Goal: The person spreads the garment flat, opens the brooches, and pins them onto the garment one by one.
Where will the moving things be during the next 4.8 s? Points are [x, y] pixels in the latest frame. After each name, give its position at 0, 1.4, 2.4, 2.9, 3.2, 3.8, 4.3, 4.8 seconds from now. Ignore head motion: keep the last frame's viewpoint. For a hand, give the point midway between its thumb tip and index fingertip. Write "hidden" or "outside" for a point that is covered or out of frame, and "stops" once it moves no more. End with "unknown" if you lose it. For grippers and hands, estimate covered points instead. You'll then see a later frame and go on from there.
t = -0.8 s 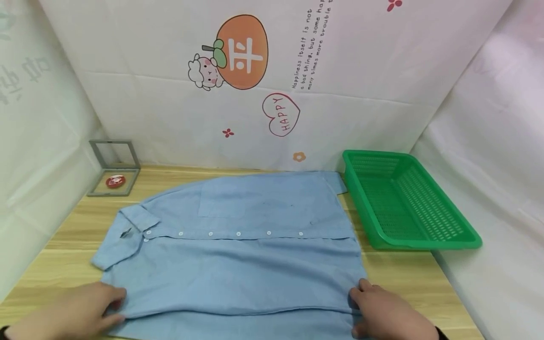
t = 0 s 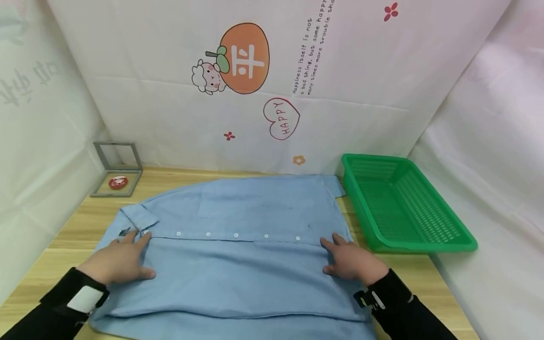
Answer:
left hand: [159, 254] [218, 189] [216, 189] [218, 192] [214, 182] [211, 178] [202, 186] [192, 189]
right hand: [328, 256] [299, 184] [307, 194] [323, 184] [329, 182] [334, 184] stops

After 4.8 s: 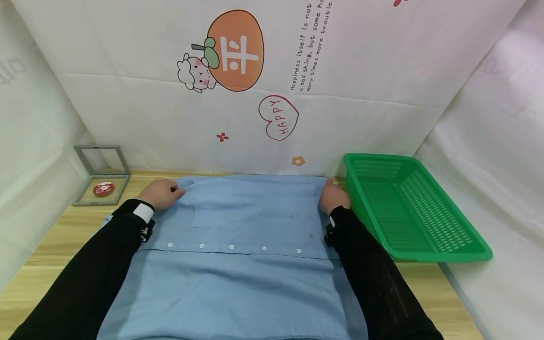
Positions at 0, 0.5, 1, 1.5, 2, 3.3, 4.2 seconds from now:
left hand: [183, 194] [182, 191] [181, 186] [162, 176] [194, 179] [184, 190] [173, 185]
right hand: [335, 186] [332, 192] [328, 190] [328, 189] [328, 190] [332, 190] [330, 198]

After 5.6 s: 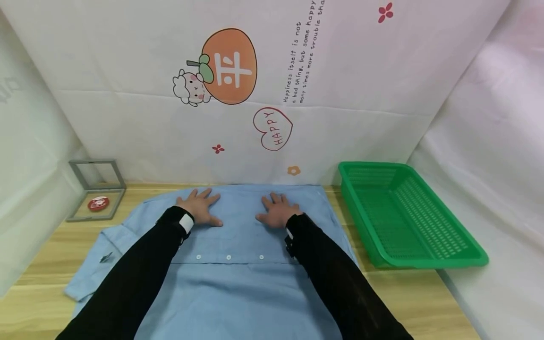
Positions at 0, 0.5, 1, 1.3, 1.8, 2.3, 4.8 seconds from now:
left hand: [225, 209] [226, 209] [217, 217] [188, 245] [172, 245] [133, 255] unknown
right hand: [267, 206] [299, 200] [285, 218] [285, 255] unknown

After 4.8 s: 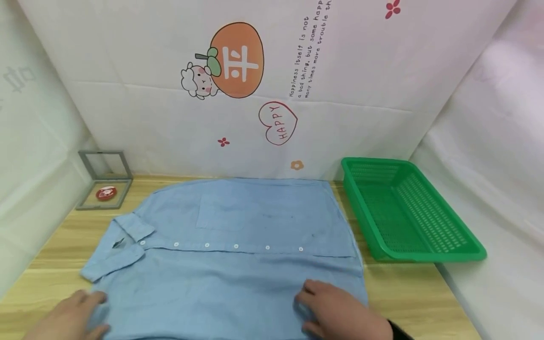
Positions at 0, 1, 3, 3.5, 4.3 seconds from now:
right hand: [305, 312] [366, 337] unknown

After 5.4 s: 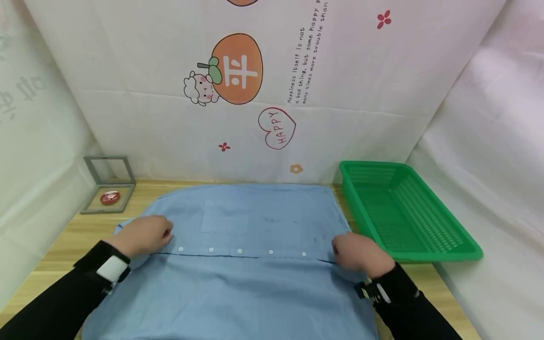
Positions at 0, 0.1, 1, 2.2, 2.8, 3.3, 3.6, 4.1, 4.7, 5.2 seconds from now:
left hand: [174, 237] [180, 221] [197, 198] [201, 195] [206, 185] [208, 185] [206, 184] [204, 193] [201, 188] [206, 188]
right hand: [344, 254] [334, 236] [326, 192] [321, 192] [319, 188] [322, 190] [328, 187] [333, 189] [339, 187] [316, 184]

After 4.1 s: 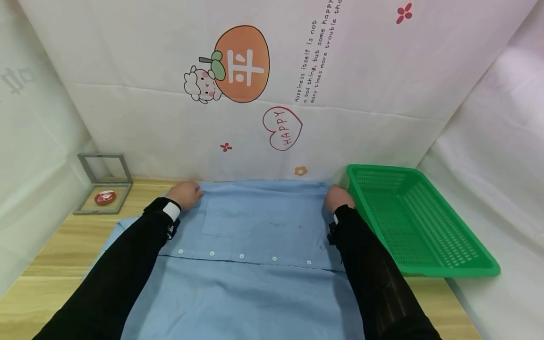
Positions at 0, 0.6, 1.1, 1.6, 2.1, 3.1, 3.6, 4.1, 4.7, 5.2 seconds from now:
left hand: [204, 195] [201, 190] [206, 190] [223, 189] [224, 195] [192, 194] [188, 198] [170, 193] [189, 193] [182, 183]
right hand: [339, 193] [345, 191] [321, 187] [312, 190] [323, 202] [308, 203] unknown

